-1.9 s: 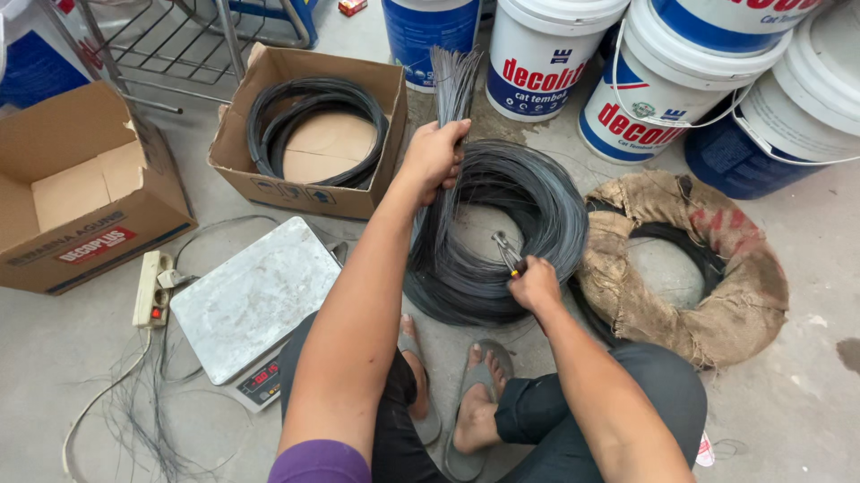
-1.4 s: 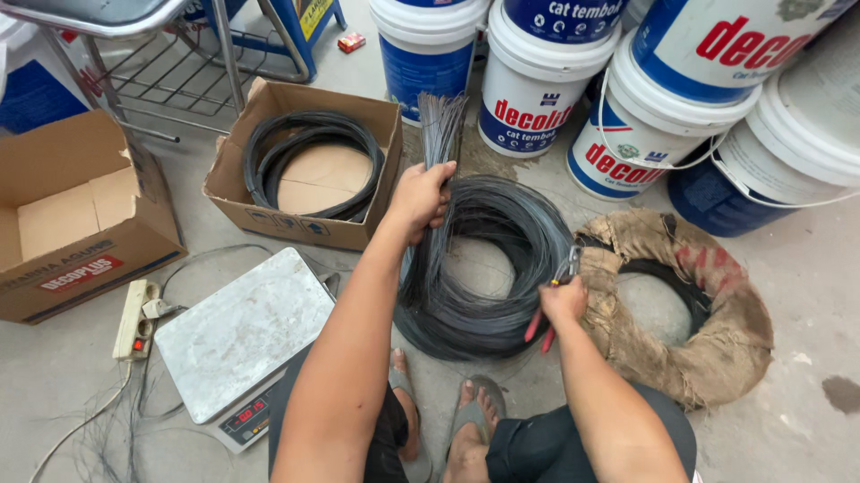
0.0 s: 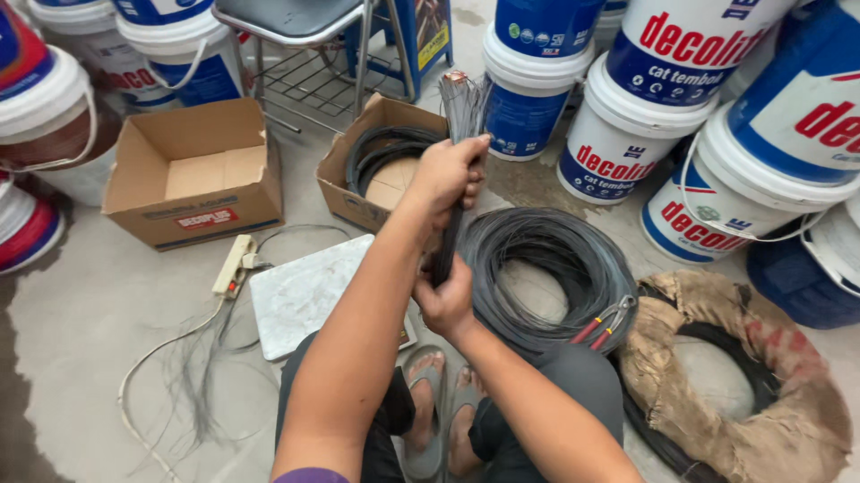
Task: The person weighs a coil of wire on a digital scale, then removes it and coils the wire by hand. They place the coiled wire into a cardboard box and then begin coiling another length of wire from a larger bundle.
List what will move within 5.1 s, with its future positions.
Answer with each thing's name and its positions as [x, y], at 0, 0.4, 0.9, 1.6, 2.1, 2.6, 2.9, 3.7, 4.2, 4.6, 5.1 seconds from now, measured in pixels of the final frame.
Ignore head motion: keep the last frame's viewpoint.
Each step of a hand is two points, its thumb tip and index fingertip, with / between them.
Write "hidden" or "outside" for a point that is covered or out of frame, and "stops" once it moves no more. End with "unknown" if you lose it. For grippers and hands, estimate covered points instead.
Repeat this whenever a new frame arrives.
small coil of dark wire: [457, 181] [365, 187] [258, 207] [212, 234] [240, 242] [301, 257] [306, 259] [335, 293] [329, 297] [323, 295] [322, 296]
left hand: [487, 139]/[480, 154] [372, 125]/[359, 148] [242, 149]/[236, 172] [207, 178]/[215, 194] [287, 307]/[303, 336] [287, 314]/[290, 318] [256, 308]/[262, 322] [296, 332]/[256, 334] [276, 343]/[257, 344] [287, 331]/[253, 344] [282, 323]/[245, 344]
right hand: [414, 270]/[425, 270] [323, 271]/[349, 278] [240, 304]/[262, 304] [232, 317]/[247, 313] [255, 297]/[285, 285] [352, 288]/[372, 271] [358, 257]/[369, 252] [389, 297]/[396, 300] [376, 306]/[406, 300] [367, 301]/[410, 301] [366, 300]/[409, 296]

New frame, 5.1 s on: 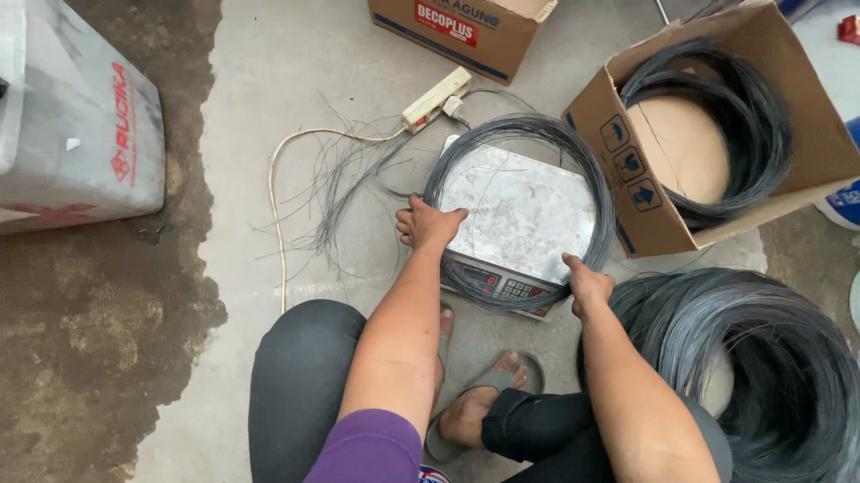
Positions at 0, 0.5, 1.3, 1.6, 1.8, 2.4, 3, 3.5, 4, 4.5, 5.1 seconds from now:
small coil of dark wire: [519, 212] [513, 210] [514, 210] [515, 209] [513, 209] [511, 217] [511, 215] [510, 215] [532, 208] [578, 190] [561, 161]
left hand: [465, 211]/[414, 198] [447, 212]/[417, 212] [449, 216]/[420, 212] [454, 241]/[417, 224] [444, 246]/[416, 229] [440, 235]/[410, 223] [439, 231]/[411, 223] [431, 239]/[407, 230] [486, 206]/[440, 183] [590, 288]/[573, 263] [601, 295]/[590, 283]
right hand: [561, 254]/[600, 280] [554, 264]/[587, 282] [560, 267]/[585, 282] [551, 278]/[580, 284] [540, 279]/[564, 285] [543, 264]/[598, 292] [548, 267]/[587, 286] [533, 273]/[559, 288] [571, 255]/[574, 253] [643, 188]/[662, 207] [607, 209]/[637, 226]

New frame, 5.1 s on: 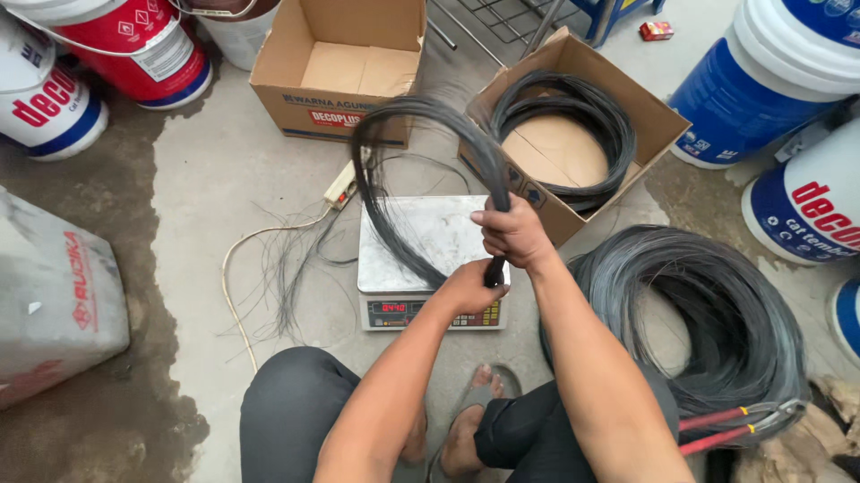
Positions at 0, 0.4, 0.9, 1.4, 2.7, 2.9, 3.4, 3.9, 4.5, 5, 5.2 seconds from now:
small coil of dark wire: [430, 195] [396, 175] [489, 196] [716, 264] outside [856, 320] [763, 303] [757, 285] [741, 320] [752, 347] [735, 356]
left hand: [508, 288]/[500, 283] [529, 290]/[513, 292] [559, 286]/[542, 310] [721, 281]/[680, 326] outside/[832, 466] outside/[811, 410] outside/[810, 353] outside/[839, 323] [786, 365]/[807, 331] [788, 329]/[774, 293] [768, 331]/[756, 298]
right hand: [470, 218]/[496, 222] [429, 218]/[449, 204] [523, 173]/[535, 173] [709, 305]/[718, 272] outside outside [650, 396]/[686, 348] [685, 355]/[692, 360] [770, 375]/[782, 364] [851, 402]/outside outside

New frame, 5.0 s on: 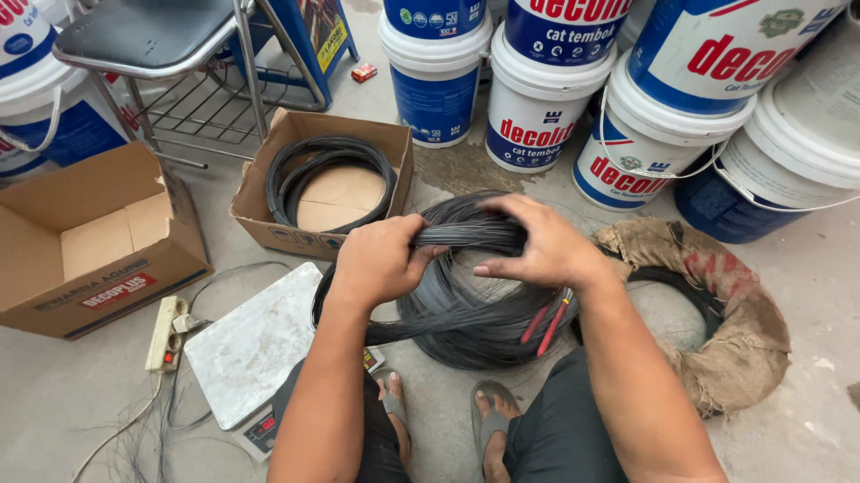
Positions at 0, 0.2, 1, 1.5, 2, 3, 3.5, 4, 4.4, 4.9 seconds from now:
small coil of dark wire: [430, 275] [434, 285] [457, 277] [439, 271] [440, 268] [467, 266] [461, 263] [459, 269] [435, 274] [430, 277]
left hand: [439, 250]/[425, 232] [434, 258]/[422, 241] [439, 277]/[415, 258] [449, 247]/[450, 212] [441, 243]/[438, 202] [434, 243]/[424, 233] [438, 243]/[422, 238] [458, 260]/[445, 246] [453, 268]/[447, 245] [460, 264]/[452, 247]
right hand: [484, 271]/[482, 212] [525, 276]/[529, 192] [506, 251]/[494, 238] [485, 266]/[509, 230] [463, 275]/[472, 266] [447, 256]/[435, 251] [449, 271]/[446, 275] [481, 285]/[485, 295] [506, 288]/[498, 277] [514, 275]/[517, 278]

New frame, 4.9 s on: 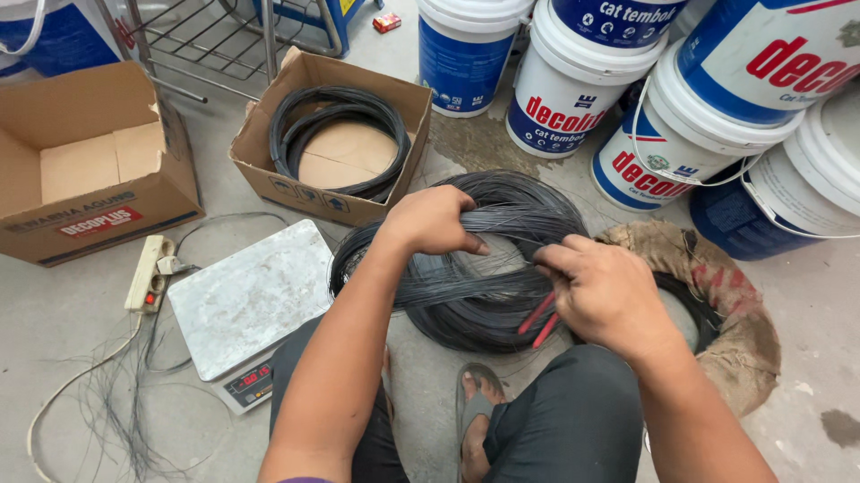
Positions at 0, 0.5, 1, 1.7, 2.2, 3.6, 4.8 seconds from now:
small coil of dark wire: [450, 258] [464, 269] [459, 262] [464, 255] [467, 263] [487, 253] [487, 243]
left hand: [485, 248]/[475, 228] [503, 253]/[492, 237] [494, 249]/[483, 229] [493, 223]/[481, 215] [495, 224]/[485, 223] [530, 261]/[527, 190] [508, 230]/[497, 207]
right hand: [544, 269]/[546, 271] [538, 177]/[538, 178] [487, 218]/[480, 218] [460, 250]/[445, 245] [497, 253]/[503, 256] [547, 234]/[547, 230] [585, 238]/[594, 229]

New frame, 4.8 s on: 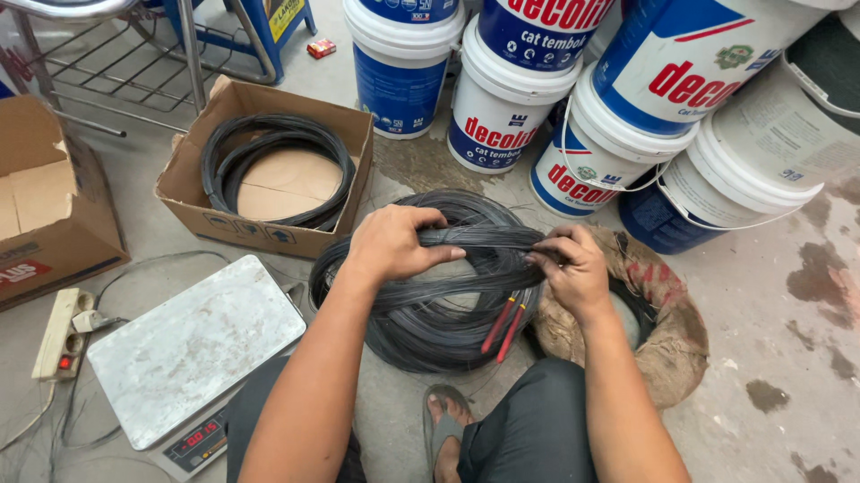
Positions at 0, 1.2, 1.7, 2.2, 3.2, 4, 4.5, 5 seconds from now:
small coil of dark wire: [437, 266] [425, 266] [437, 266] [433, 272] [448, 269] [452, 269] [437, 273] [418, 274]
left hand: [455, 252]/[442, 231] [470, 257]/[465, 233] [471, 252]/[456, 241] [475, 262]/[470, 239] [465, 265]/[450, 266] [472, 249]/[459, 252] [437, 251]/[427, 256] [386, 268]/[372, 246]
right hand: [528, 252]/[535, 243] [486, 260]/[479, 235] [447, 272]/[434, 281] [475, 236]/[490, 234] [448, 265]/[453, 242] [457, 263]/[464, 240] [488, 274]/[542, 212] [484, 253]/[537, 195]

